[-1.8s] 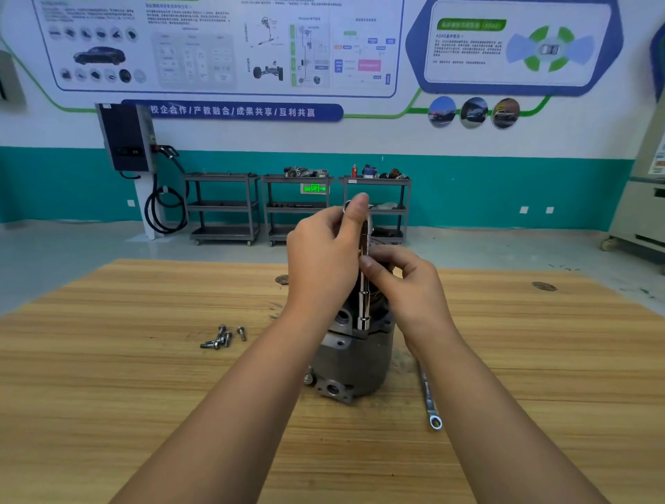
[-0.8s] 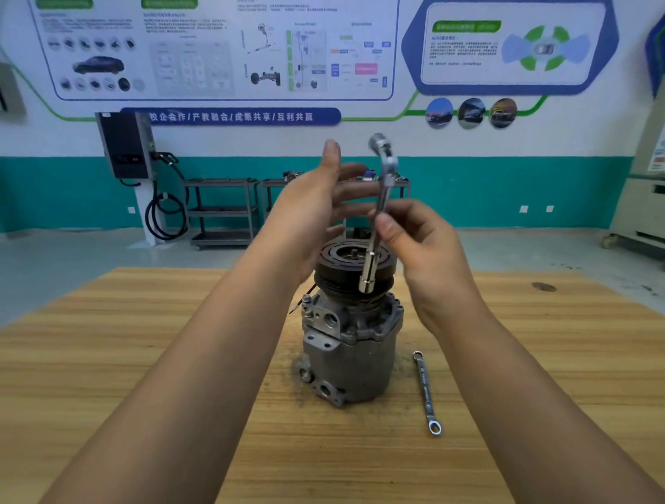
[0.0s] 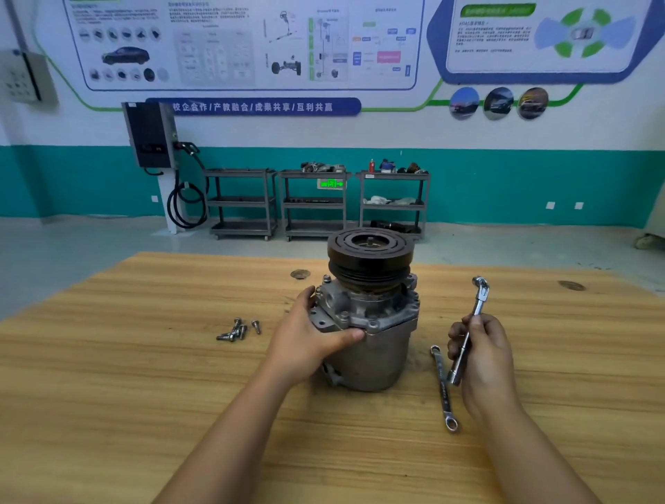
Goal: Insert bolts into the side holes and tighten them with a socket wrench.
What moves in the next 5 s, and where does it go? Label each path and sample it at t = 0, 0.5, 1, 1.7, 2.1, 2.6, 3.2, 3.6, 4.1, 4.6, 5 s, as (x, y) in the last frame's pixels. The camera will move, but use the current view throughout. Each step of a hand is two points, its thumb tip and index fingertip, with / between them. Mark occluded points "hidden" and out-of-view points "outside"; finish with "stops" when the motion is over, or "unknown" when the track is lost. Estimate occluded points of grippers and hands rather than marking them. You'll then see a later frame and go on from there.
L-shaped chrome socket wrench: (470, 330) (458, 334) (450, 336) (439, 336) (381, 258) (340, 239) (337, 241) (336, 244) (334, 245) (331, 244) (336, 245)
short silver bolt: (256, 327) (264, 321) (271, 316) (324, 294) (327, 303) (327, 308) (330, 308) stops
left hand: (363, 334)/(318, 280) (261, 316)/(250, 313) (277, 309)/(277, 306) (331, 298)/(328, 288) (337, 308)/(332, 288) (339, 306)/(332, 301) (339, 309)/(332, 298) (349, 278)/(335, 275) (337, 274)/(330, 273) (341, 274)/(333, 268) (337, 275)/(331, 274)
right hand: (472, 316)/(462, 320) (458, 320)/(445, 325) (448, 320)/(436, 324) (439, 319)/(429, 321) (374, 246)/(362, 241) (335, 216)/(333, 207) (330, 222)/(330, 212) (316, 230)/(323, 231) (323, 227)/(328, 228) (326, 226)/(322, 224) (334, 228)/(321, 221)

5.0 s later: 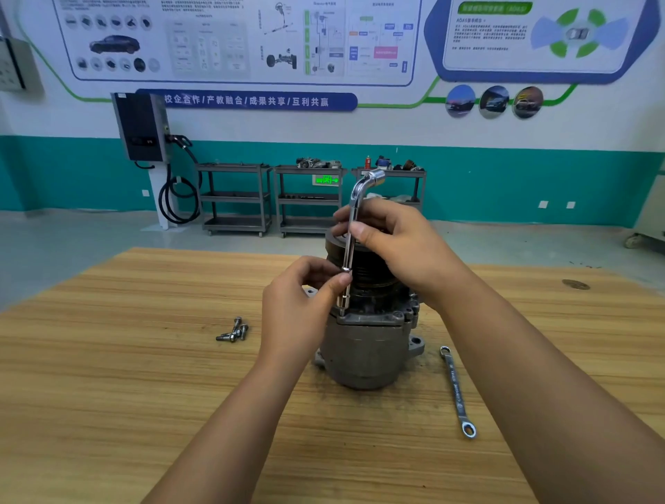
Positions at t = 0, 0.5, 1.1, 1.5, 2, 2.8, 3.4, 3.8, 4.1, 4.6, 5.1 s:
right hand: (348, 224)/(335, 217) (342, 227)/(335, 222) (347, 233)/(333, 226) (347, 229)/(336, 224) (340, 229)/(337, 223) (334, 230)/(340, 228) (348, 230)/(337, 219) (345, 228)/(337, 226) (343, 231)/(338, 221) (331, 233)/(339, 229) (341, 234)/(333, 228)

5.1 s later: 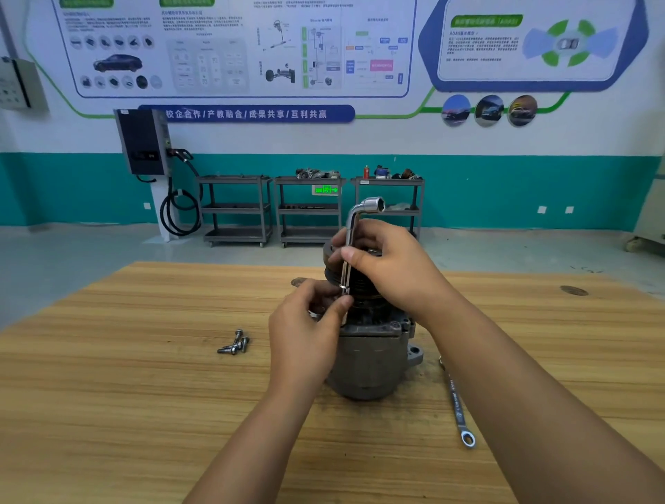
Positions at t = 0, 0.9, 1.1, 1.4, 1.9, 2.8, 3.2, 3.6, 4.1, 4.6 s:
L-shaped chrome socket wrench: (347, 261) (345, 259) (346, 262) (350, 259) (345, 263) (343, 262) (342, 264) (342, 277) (342, 294) (338, 254)
left hand: (349, 296)/(346, 297) (354, 295)/(350, 283) (341, 294)/(347, 283) (352, 293)/(351, 286) (340, 287)/(340, 281) (355, 301)/(349, 302) (336, 271)/(337, 286) (385, 167)/(381, 178) (355, 158)/(365, 216) (297, 290)/(305, 282)
right hand: (338, 247)/(330, 242) (328, 243)/(332, 240) (339, 246)/(333, 243) (337, 247)/(337, 241) (345, 246)/(334, 241) (336, 251)/(329, 242) (330, 249)/(336, 244) (355, 245)/(355, 258) (331, 261)/(338, 256) (319, 230)/(332, 240)

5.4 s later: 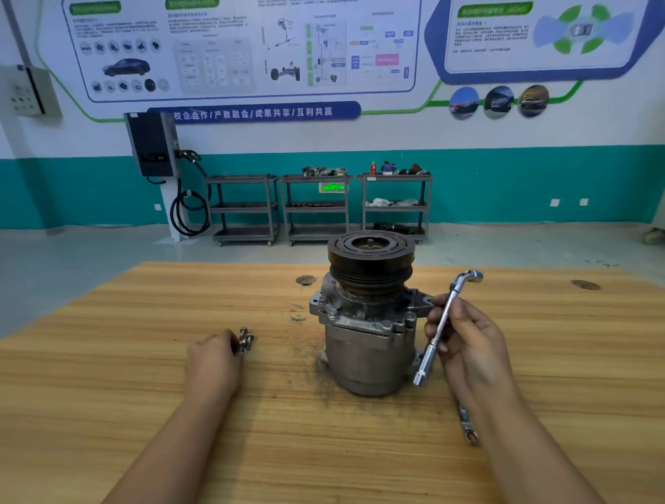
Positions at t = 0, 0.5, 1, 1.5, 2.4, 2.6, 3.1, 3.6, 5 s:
L-shaped chrome socket wrench: (439, 326) (441, 332) (440, 331) (442, 332) (442, 333) (443, 334) (446, 334) (452, 325) (395, 251)
short silver bolt: (274, 326) (302, 313) (391, 412) (395, 400) hidden hidden (382, 345) hidden (388, 324)
left hand: (238, 347)/(230, 344) (302, 311)/(304, 311) (381, 318)/(377, 318) (395, 408)/(400, 383) (405, 399)/(421, 395) (416, 406)/(418, 399) (378, 345)/(387, 336) (389, 318)/(398, 303) (378, 217)/(373, 212)
right hand: (446, 303)/(431, 303) (446, 304)/(431, 305) (445, 304)/(430, 307) (447, 305)/(433, 306) (449, 306)/(429, 307) (450, 306)/(432, 307) (456, 304)/(440, 305) (461, 297)/(446, 292) (386, 249)/(386, 236)

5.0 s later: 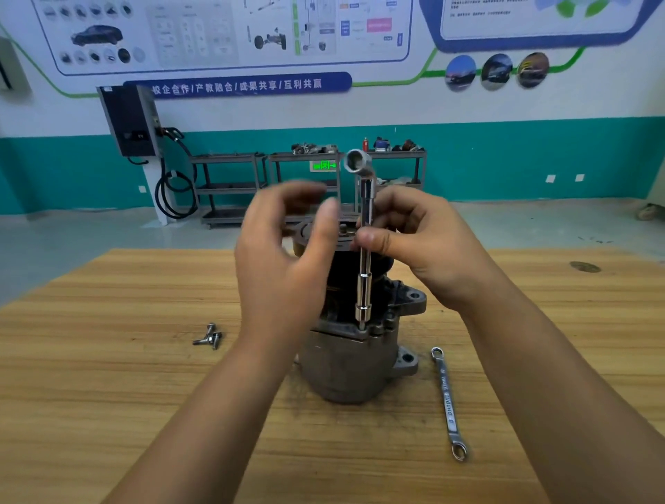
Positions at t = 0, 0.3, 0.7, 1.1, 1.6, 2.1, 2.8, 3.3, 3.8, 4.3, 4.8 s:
left hand: (341, 197)/(335, 190) (382, 181)/(384, 180) (350, 150)/(385, 191) (363, 186)/(382, 187) (374, 202)/(386, 202) (380, 203)/(385, 210) (373, 214)/(378, 209) (385, 215)/(365, 215) (381, 207)/(381, 201) (377, 210)/(371, 210) (371, 201)/(373, 209)
right hand: (354, 237)/(355, 221) (348, 238)/(350, 225) (349, 236)/(349, 232) (347, 245)/(335, 230) (359, 240)/(339, 230) (353, 250)/(346, 242) (359, 244)/(342, 238) (349, 250)/(342, 235) (360, 244)/(348, 237) (354, 245)/(343, 230) (357, 242)/(337, 232)

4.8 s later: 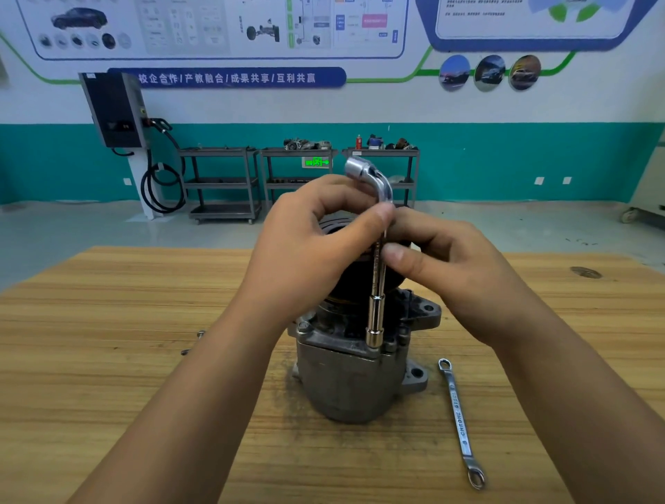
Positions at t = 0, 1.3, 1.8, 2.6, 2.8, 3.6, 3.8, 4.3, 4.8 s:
L-shaped chrome socket wrench: (380, 255) (383, 256) (381, 257) (380, 298) (378, 266) (412, 233) (419, 232) (434, 227) (443, 223)
short silver bolt: (185, 352) (185, 352) (185, 352) (185, 352) (185, 352) (263, 330) (280, 326) (321, 314) hidden
left hand: (393, 207)/(393, 216) (397, 208)/(394, 210) (402, 214)/(398, 214) (444, 124)/(428, 203) (439, 138)/(418, 211) (198, 345)/(214, 332) (191, 345)/(204, 327) (330, 315)/(342, 306) (396, 317)/(390, 306)
right hand: (373, 253)/(351, 240) (374, 253)/(354, 248) (369, 259)/(353, 251) (376, 267)/(367, 270) (364, 270)/(354, 255) (413, 215)/(398, 196) (417, 212)/(404, 197) (429, 204)/(417, 176) (433, 200)/(434, 171)

